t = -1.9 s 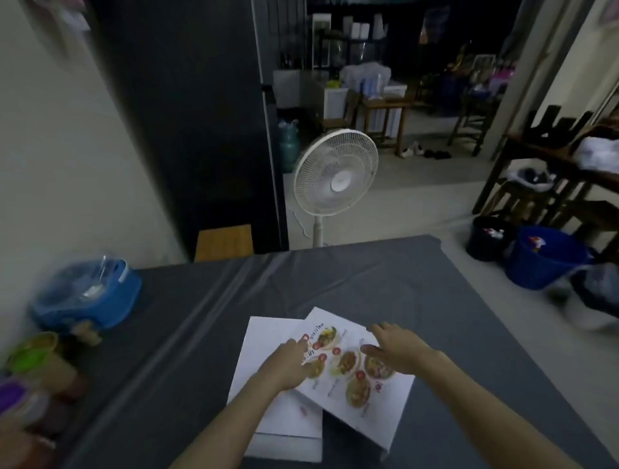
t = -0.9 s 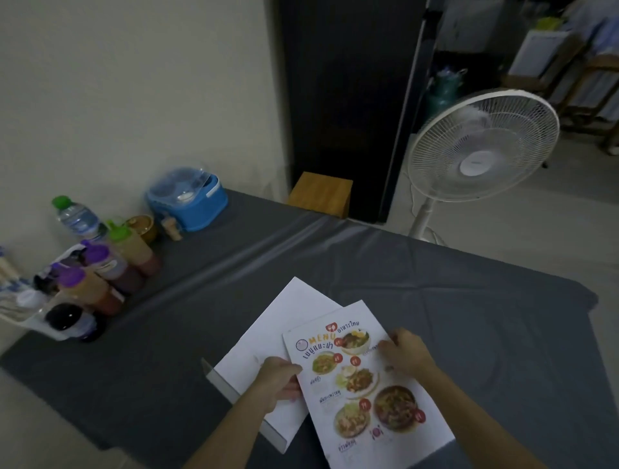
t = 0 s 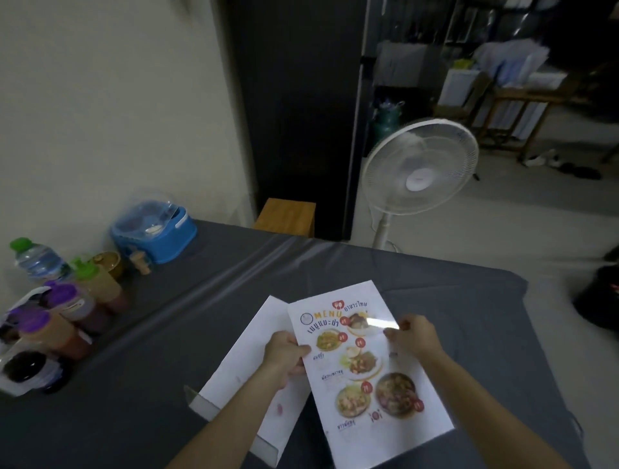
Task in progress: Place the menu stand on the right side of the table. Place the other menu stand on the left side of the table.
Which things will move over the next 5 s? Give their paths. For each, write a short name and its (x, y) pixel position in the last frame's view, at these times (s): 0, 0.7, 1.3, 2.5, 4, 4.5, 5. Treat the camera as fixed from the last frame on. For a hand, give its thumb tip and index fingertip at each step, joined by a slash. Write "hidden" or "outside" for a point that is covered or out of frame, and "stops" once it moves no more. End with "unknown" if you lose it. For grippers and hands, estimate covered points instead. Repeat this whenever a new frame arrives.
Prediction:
Thai food menu stand: (363, 366) (413, 341) (409, 339) (409, 347) stops
Chinese food menu stand: (253, 372) (253, 372) (253, 372) (253, 372) (253, 372) (262, 367) (232, 355)
left hand: (308, 350)/(303, 345) (366, 303)/(360, 303) (363, 309)/(359, 308) (331, 398)/(325, 362) (244, 340)/(235, 344) (245, 344)/(237, 344) (290, 348)/(295, 341)
right hand: (386, 330)/(398, 336) (468, 342)/(476, 345) (461, 340)/(467, 342) (406, 430)/(436, 403) (304, 357)/(311, 371) (314, 359)/(313, 366) (308, 320)/(290, 331)

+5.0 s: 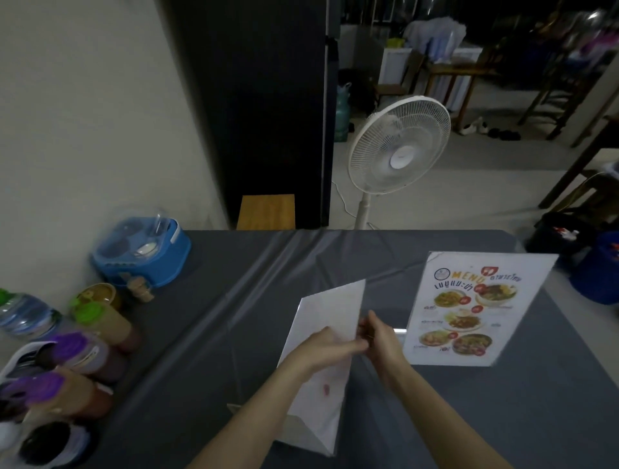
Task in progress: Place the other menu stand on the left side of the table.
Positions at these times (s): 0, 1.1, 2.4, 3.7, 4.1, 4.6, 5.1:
Chinese food menu stand: (319, 366) (324, 351) (348, 318) (318, 283) (255, 231) (213, 212) (215, 213)
left hand: (374, 344)/(361, 335) (295, 340)/(297, 327) (308, 297)/(310, 288) (274, 254)/(274, 244) (217, 203)/(215, 195) (181, 192)/(181, 186) (183, 193)/(183, 189)
right hand: (368, 312)/(355, 327) (375, 318)/(374, 320) (403, 297)/(402, 296) (374, 247)/(371, 245) (304, 198)/(303, 197) (250, 186)/(251, 187) (250, 187)/(252, 191)

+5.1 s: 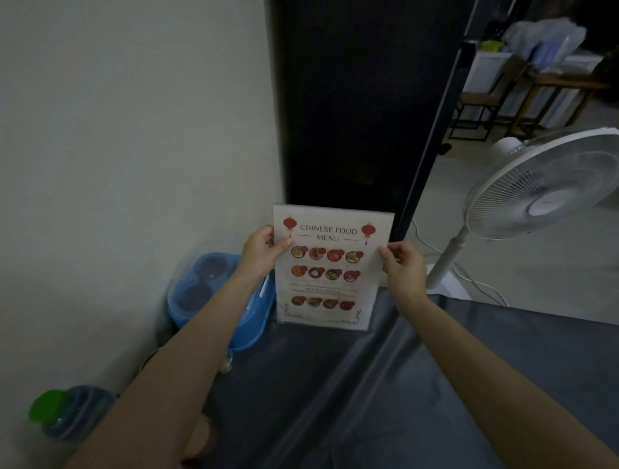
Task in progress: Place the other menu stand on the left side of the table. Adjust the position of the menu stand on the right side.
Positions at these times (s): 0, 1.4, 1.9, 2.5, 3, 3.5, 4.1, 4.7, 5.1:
left hand: (291, 242)/(289, 234) outside/(420, 466) outside outside outside outside outside outside outside
right hand: (384, 247)/(382, 251) outside outside outside outside outside outside outside outside

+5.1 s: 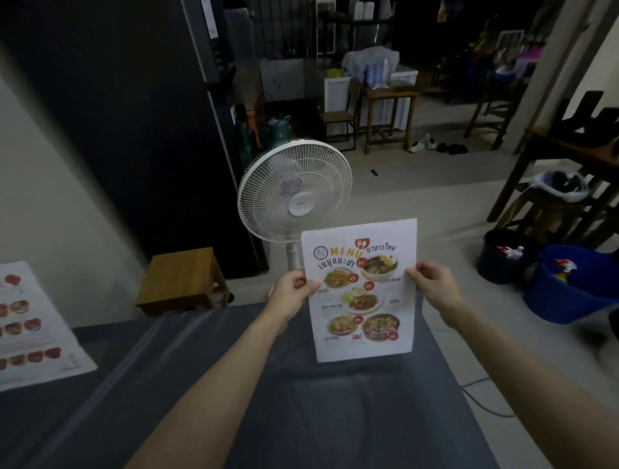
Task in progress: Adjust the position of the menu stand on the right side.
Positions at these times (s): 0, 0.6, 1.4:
Thai food menu stand: (361, 295) (373, 270) (373, 274)
left hand: (319, 282)/(319, 279) (336, 262)/(337, 258) (308, 324)/(306, 321)
right hand: (408, 269)/(404, 274) (416, 253)/(413, 255) (399, 329)/(405, 329)

